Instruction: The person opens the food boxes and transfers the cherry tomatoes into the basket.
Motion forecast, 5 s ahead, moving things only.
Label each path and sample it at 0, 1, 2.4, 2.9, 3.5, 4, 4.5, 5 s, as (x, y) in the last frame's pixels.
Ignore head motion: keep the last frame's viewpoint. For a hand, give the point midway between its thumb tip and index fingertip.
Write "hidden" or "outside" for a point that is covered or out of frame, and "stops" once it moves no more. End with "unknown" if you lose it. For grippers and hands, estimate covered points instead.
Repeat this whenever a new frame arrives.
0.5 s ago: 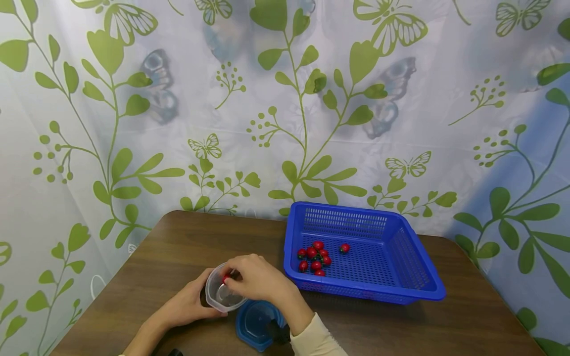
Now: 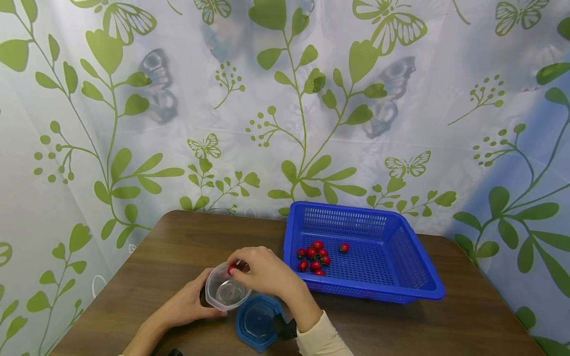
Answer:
red cherry tomato: (232, 269) (262, 246) (301, 231) (316, 229) (330, 232) (331, 234) (326, 268) (326, 268)
right hand: (232, 271) (264, 248) (305, 233) (319, 231) (334, 231) stops

